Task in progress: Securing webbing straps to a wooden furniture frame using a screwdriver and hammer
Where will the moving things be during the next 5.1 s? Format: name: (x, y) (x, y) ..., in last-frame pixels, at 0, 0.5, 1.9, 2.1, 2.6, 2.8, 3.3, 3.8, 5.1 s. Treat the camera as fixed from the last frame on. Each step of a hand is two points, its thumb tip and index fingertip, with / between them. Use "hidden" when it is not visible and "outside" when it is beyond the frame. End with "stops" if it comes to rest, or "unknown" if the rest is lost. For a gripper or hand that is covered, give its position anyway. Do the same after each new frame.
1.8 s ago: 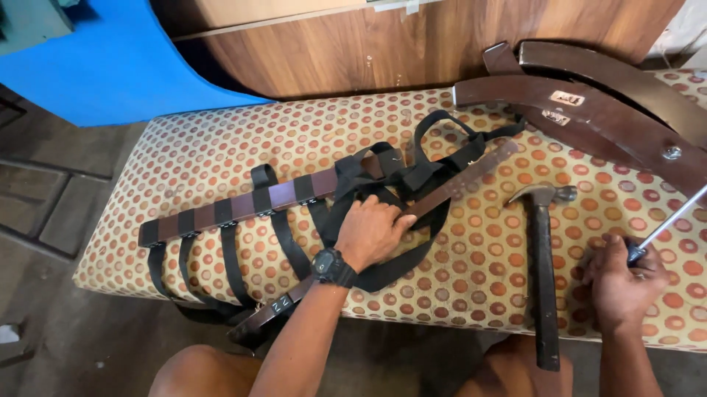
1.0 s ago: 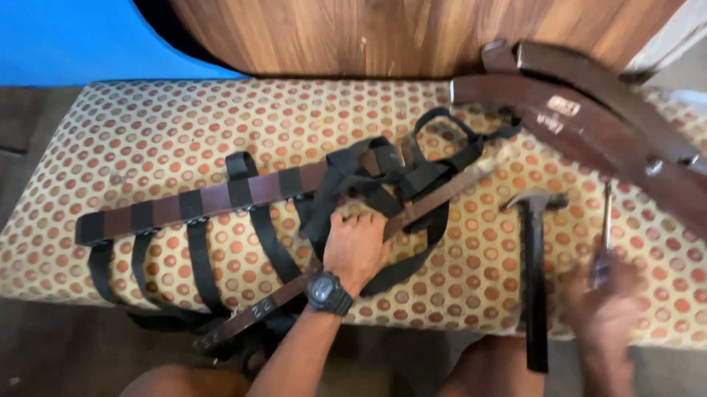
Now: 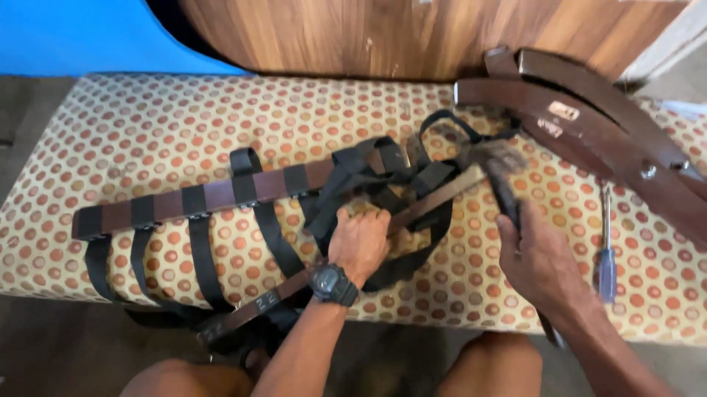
black-handled claw hammer: (519, 232) (519, 247) (467, 265) (487, 273) (506, 282) (509, 282) (520, 270) (527, 272) (529, 271)
left hand: (390, 240)/(381, 230) (394, 243)/(383, 229) (380, 227)/(383, 226) (389, 236)/(395, 209) (391, 236)/(419, 216) (391, 230)/(414, 207) (410, 222)/(438, 195) (427, 207)/(464, 182) (468, 181)/(503, 152)
right hand: (495, 225)/(510, 228) (497, 228)/(515, 233) (452, 268)/(468, 269) (469, 268)/(480, 268) (489, 274)/(497, 268) (495, 267)/(496, 270) (526, 248)/(519, 263) (529, 252)/(520, 266) (529, 252)/(525, 262)

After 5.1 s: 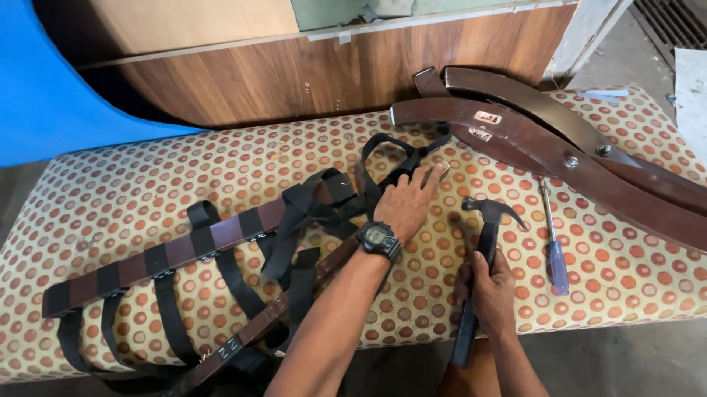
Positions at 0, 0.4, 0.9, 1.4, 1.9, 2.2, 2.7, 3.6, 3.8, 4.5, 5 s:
black-handled claw hammer: (481, 271) (485, 267) (498, 212) (489, 223) (492, 235) (494, 220) (488, 244) (489, 267) (495, 277) (415, 363) (361, 346)
thin brown wooden slat with black webbing straps: (320, 276) (322, 285) (319, 289) (322, 287) (321, 287) (320, 284) (321, 282) (342, 254) (340, 259) (320, 278) (304, 284)
left hand: (416, 194)/(440, 162) (402, 222)/(387, 209) (397, 216)/(391, 212) (398, 220)/(389, 211) (398, 221)/(390, 215) (401, 227)/(389, 216) (401, 225)/(390, 213) (267, 338)/(272, 302) (267, 331)/(278, 301) (311, 295)/(324, 266) (276, 318)/(276, 294)
right hand: (477, 252)/(476, 263) (475, 233)/(478, 243) (473, 184)/(490, 188) (464, 196)/(477, 198) (466, 205)/(482, 207) (469, 198)/(485, 205) (472, 213)/(483, 215) (482, 252)/(483, 260) (485, 252)/(486, 270) (411, 348)/(423, 346) (356, 324)/(370, 321)

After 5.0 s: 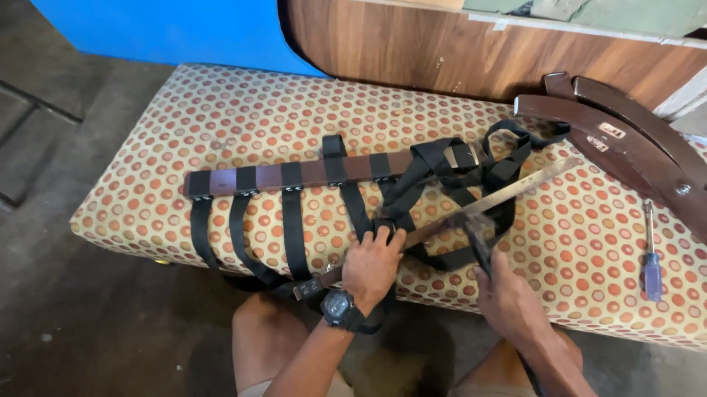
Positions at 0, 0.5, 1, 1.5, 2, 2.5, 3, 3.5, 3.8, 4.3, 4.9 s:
blue-handled screwdriver: (651, 251) (651, 251) (651, 251) (651, 251) (651, 251) (651, 251) (651, 251) (651, 251) (651, 251) (642, 264) (441, 302)
black-handled claw hammer: (497, 287) (500, 274) (474, 294) (459, 292) (451, 288) (525, 286) (568, 242) stops
thin brown wooden slat with black webbing straps: (433, 228) (432, 229) (437, 226) (430, 221) (427, 226) (433, 224) (443, 216) (435, 213) (446, 168) (446, 207) (465, 198)
left hand: (397, 252)/(402, 231) (390, 252)/(403, 231) (392, 266)/(376, 233) (385, 259)/(375, 246) (387, 259)/(374, 252) (386, 280)/(367, 242) (349, 294)/(337, 257) (349, 286)/(333, 244) (345, 262)/(337, 232) (359, 256)/(357, 230) (371, 246)/(371, 235)
right hand: (479, 272)/(490, 274) (477, 265)/(493, 271) (456, 288)/(466, 287) (440, 302)/(450, 288) (433, 285)/(449, 280) (513, 270)/(520, 271) (467, 266)/(471, 255) (489, 229)/(483, 226) (574, 243)/(576, 236) (624, 279)/(636, 283) (448, 324)/(438, 317)

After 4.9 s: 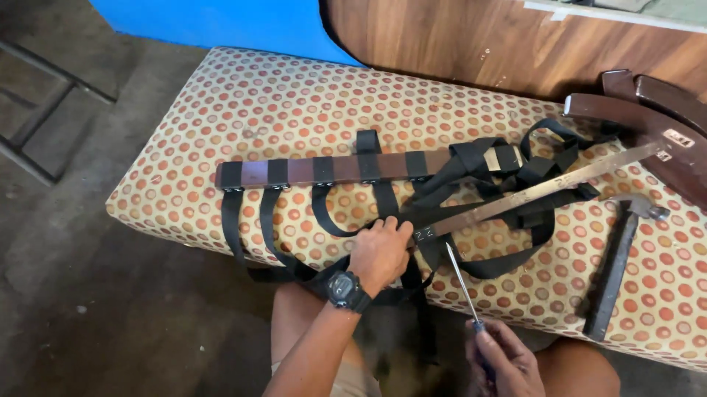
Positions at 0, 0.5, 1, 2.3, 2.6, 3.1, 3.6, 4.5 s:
blue-handled screwdriver: (473, 311) (463, 295) (472, 282) (461, 256) (462, 254) (463, 258) (458, 271) (447, 274)
thin brown wooden slat with black webbing straps: (508, 203) (515, 201) (503, 203) (491, 204) (493, 203) (490, 197) (507, 203) (503, 201)
right hand: (481, 335)/(470, 327) (475, 316)/(465, 309) (494, 305)/(483, 293) (502, 294)/(483, 263) (509, 296)/(485, 259) (492, 294)/(483, 273) (482, 306)/(474, 274) (460, 306)/(459, 281)

